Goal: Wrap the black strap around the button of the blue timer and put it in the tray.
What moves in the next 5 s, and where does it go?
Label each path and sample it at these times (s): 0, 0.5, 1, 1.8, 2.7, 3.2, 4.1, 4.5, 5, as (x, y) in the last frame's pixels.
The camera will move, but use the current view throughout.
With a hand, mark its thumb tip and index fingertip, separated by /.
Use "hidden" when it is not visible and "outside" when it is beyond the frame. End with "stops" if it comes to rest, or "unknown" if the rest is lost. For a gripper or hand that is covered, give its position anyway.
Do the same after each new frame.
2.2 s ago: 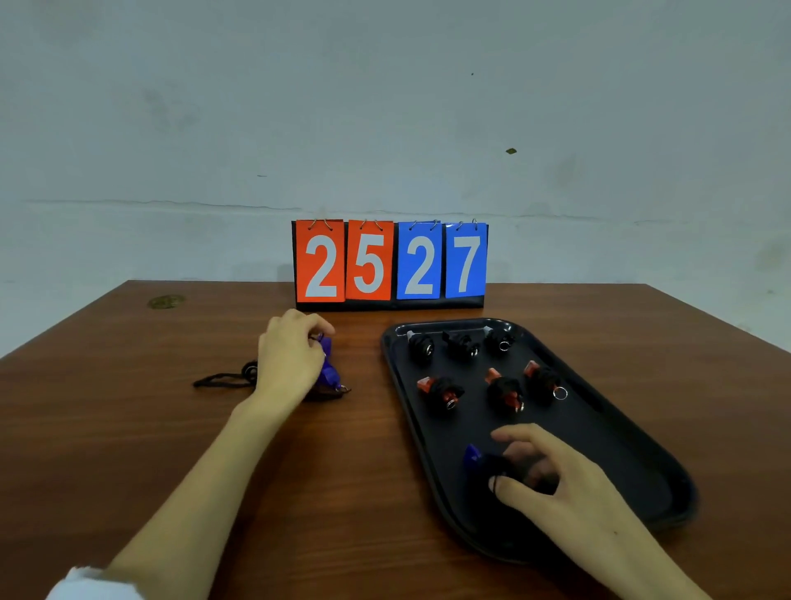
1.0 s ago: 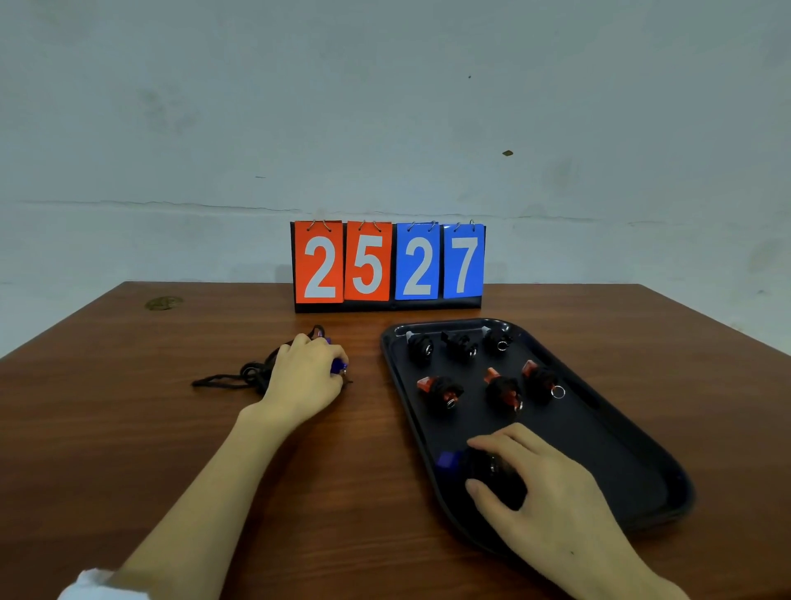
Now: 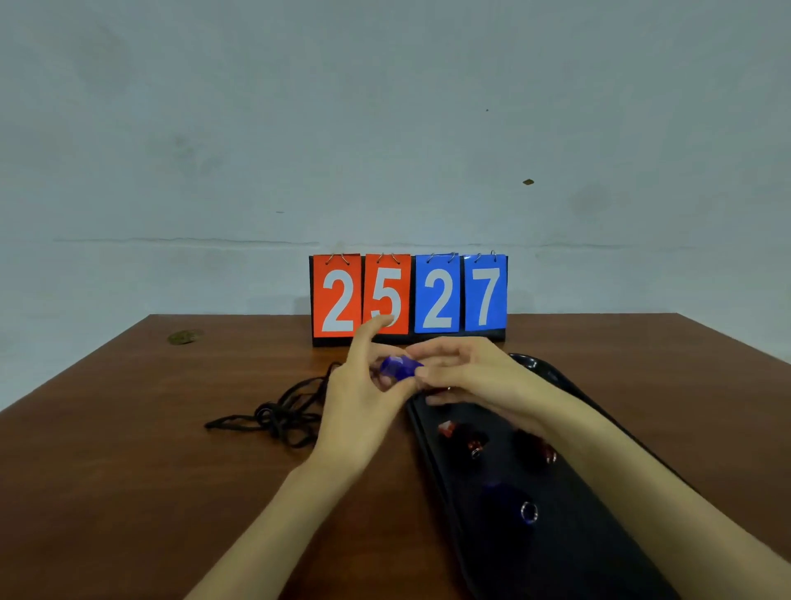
blue whistle with black strap: (398, 367) (430, 360) (525, 309) (455, 326) (472, 329) (435, 390) (436, 354) (434, 393) (405, 410)
left hand: (425, 375)/(397, 311) (448, 384)/(416, 306) (375, 361)/(372, 367) (393, 382)/(404, 348) (435, 402)/(438, 413) (432, 399)/(437, 391) (434, 387)/(434, 388) (436, 402)/(435, 408) (416, 375)/(404, 410)
right hand: (414, 376)/(403, 349) (434, 374)/(427, 362) (528, 305)/(502, 311) (461, 336)/(444, 327) (467, 345)/(452, 338) (433, 390)/(416, 382) (454, 360)/(447, 353) (435, 388)/(427, 381) (426, 407)/(422, 408)

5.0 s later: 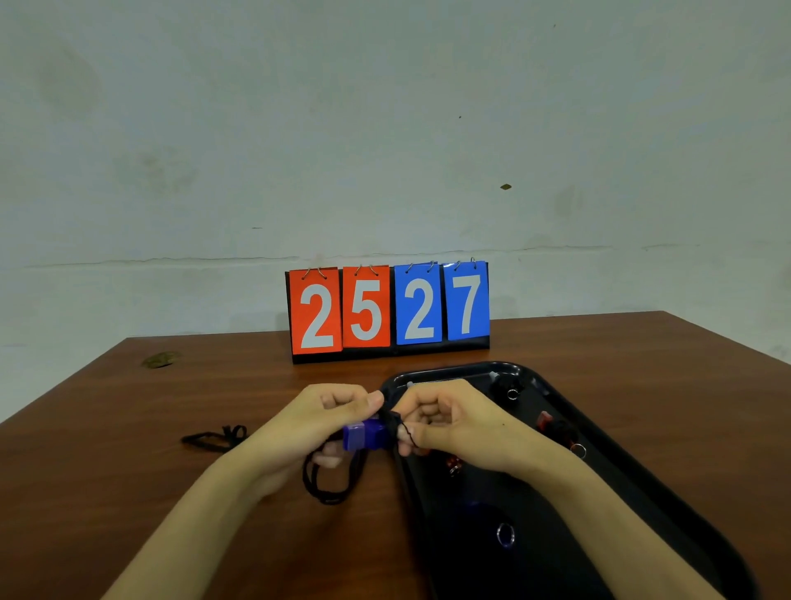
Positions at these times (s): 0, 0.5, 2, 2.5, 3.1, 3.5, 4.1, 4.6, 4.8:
blue whistle with black strap: (372, 433) (390, 381) (386, 383) (413, 375) (366, 456) (368, 414) (408, 367) (396, 407) (371, 432)
left hand: (384, 395)/(375, 431) (385, 389)/(397, 403) (385, 387)/(398, 415) (415, 414)/(420, 426) (390, 394)/(375, 421) (371, 368)/(362, 411) (398, 400)/(385, 435) (400, 397)/(390, 408) (384, 385)/(379, 399)
right hand: (396, 428)/(390, 430) (411, 392)/(402, 390) (408, 396)/(397, 394) (432, 382)/(427, 377) (391, 442)/(382, 436) (392, 421)/(385, 422) (429, 376)/(421, 372) (407, 406)/(402, 400) (396, 423)/(389, 425)

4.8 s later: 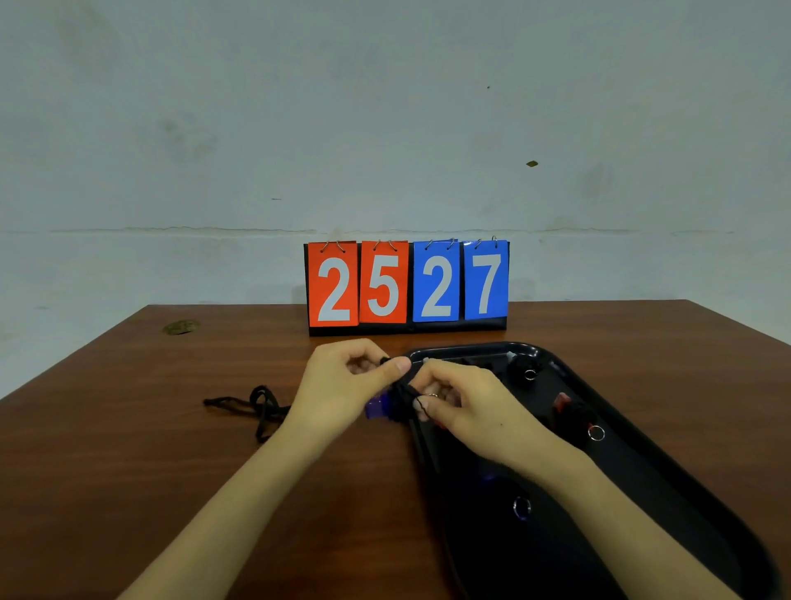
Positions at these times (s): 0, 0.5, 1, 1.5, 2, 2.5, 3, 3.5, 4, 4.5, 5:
blue whistle with black strap: (391, 403) (415, 350) (407, 366) (400, 398) (403, 387) (416, 376) (412, 375) (416, 363) (416, 371) (501, 423) (547, 443)
left hand: (405, 358)/(399, 371) (395, 346)/(409, 343) (391, 373)/(400, 366) (383, 405)/(389, 401) (394, 408)/(413, 387) (403, 383)/(409, 373) (395, 388)/(401, 374) (407, 381)/(411, 349) (401, 375)/(411, 362) (464, 426)/(482, 404) (498, 447)/(513, 386)
right hand: (416, 396)/(408, 397) (425, 380)/(426, 374) (425, 387)/(422, 388) (425, 402)/(414, 404) (424, 408)/(421, 407) (438, 398)/(438, 399) (439, 394)/(436, 397) (431, 389)/(431, 386) (435, 392)/(436, 394) (535, 435)/(526, 446) (579, 457)/(562, 459)

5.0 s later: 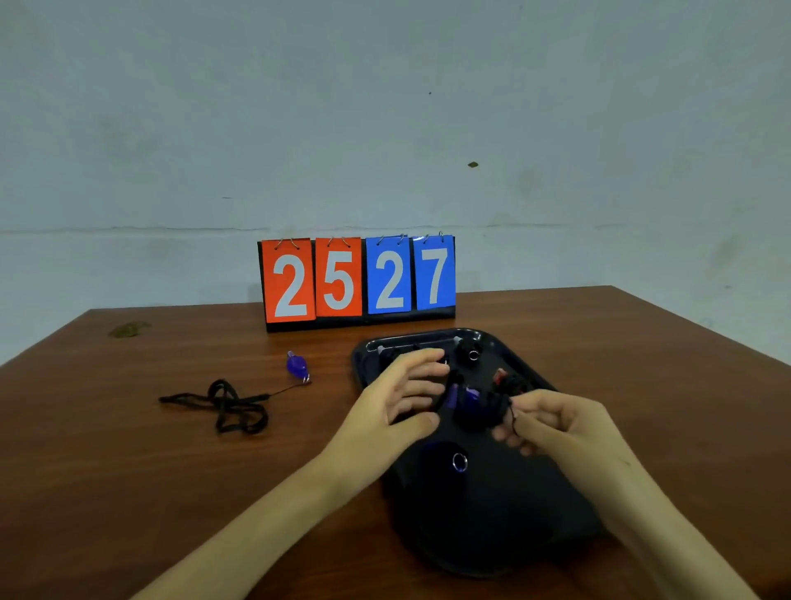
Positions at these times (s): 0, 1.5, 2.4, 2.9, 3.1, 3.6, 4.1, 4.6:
blue whistle with black strap: (478, 405) (340, 354) (335, 354) (352, 315) (366, 313) (342, 392) (347, 329) (366, 348)
left hand: (438, 411)/(449, 358) (333, 340)/(355, 341) (297, 297)/(337, 318) (340, 338)/(347, 361) (356, 360)/(362, 375) (349, 357)/(333, 377) (343, 338)/(349, 382) (358, 358)/(353, 390)
right hand: (504, 414)/(490, 417) (369, 365)/(363, 372) (360, 355)/(349, 358) (372, 337)/(367, 335) (386, 326)/(377, 324) (365, 371)/(357, 375) (372, 344)/(364, 342) (385, 339)/(381, 335)

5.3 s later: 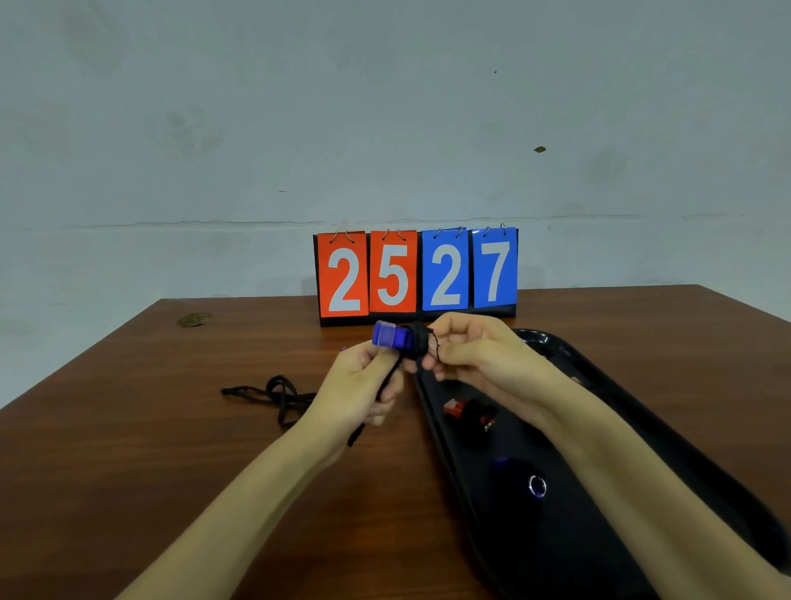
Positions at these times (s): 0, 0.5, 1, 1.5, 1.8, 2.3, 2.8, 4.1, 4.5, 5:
blue whistle with black strap: (402, 338) (417, 351) (383, 397) (404, 343) (402, 347) (393, 366) (394, 348) (399, 350) (404, 338) (405, 340)
left hand: (399, 341)/(410, 371) (422, 364)/(423, 400) (401, 345)/(386, 377) (392, 359)/(407, 344) (392, 372)/(412, 356) (393, 386)/(409, 370) (390, 356)/(393, 347) (397, 375)/(406, 355) (400, 367)/(403, 345) (404, 363)/(414, 361)
right hand: (429, 352)/(420, 347) (437, 341)/(435, 337) (410, 385)/(401, 385) (427, 362)/(416, 356) (425, 367)/(414, 362) (420, 382)/(412, 379) (418, 375)/(416, 369) (428, 366)/(417, 356) stops

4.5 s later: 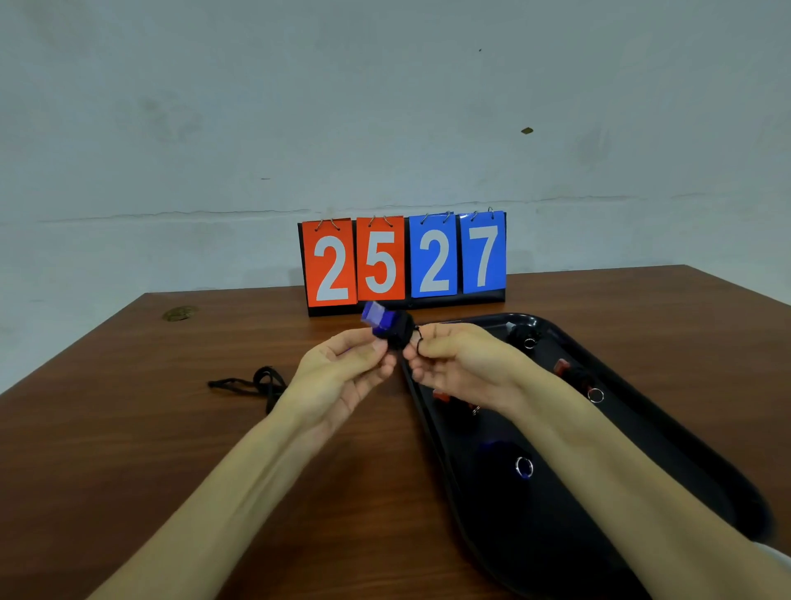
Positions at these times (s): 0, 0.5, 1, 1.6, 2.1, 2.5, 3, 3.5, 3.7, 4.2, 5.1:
blue whistle with black strap: (389, 324) (391, 326) (560, 397) (577, 466) stops
blue whistle with black strap: (337, 348) (337, 348) (337, 348) (337, 348) (339, 349) (391, 294) (470, 247) (475, 253) (443, 266) (445, 271) (417, 359)
left hand: (385, 354)/(389, 331) (390, 350)/(400, 347) (525, 442)/(520, 399) (536, 459)/(527, 407) (357, 342)/(314, 342) (400, 315)/(374, 270) (395, 340)/(404, 337) (319, 362)/(319, 343) (385, 369)/(399, 315) (447, 345)/(443, 317) (404, 334)/(413, 334)
right hand: (408, 349)/(402, 344) (411, 350)/(400, 342) (588, 405)/(585, 411) (624, 447)/(622, 443) (568, 439)/(575, 406) (407, 310)/(405, 320) (467, 260)/(451, 273) (481, 256)/(455, 280) (447, 272)/(424, 290) (450, 278)/(420, 286) (428, 361)/(428, 368)

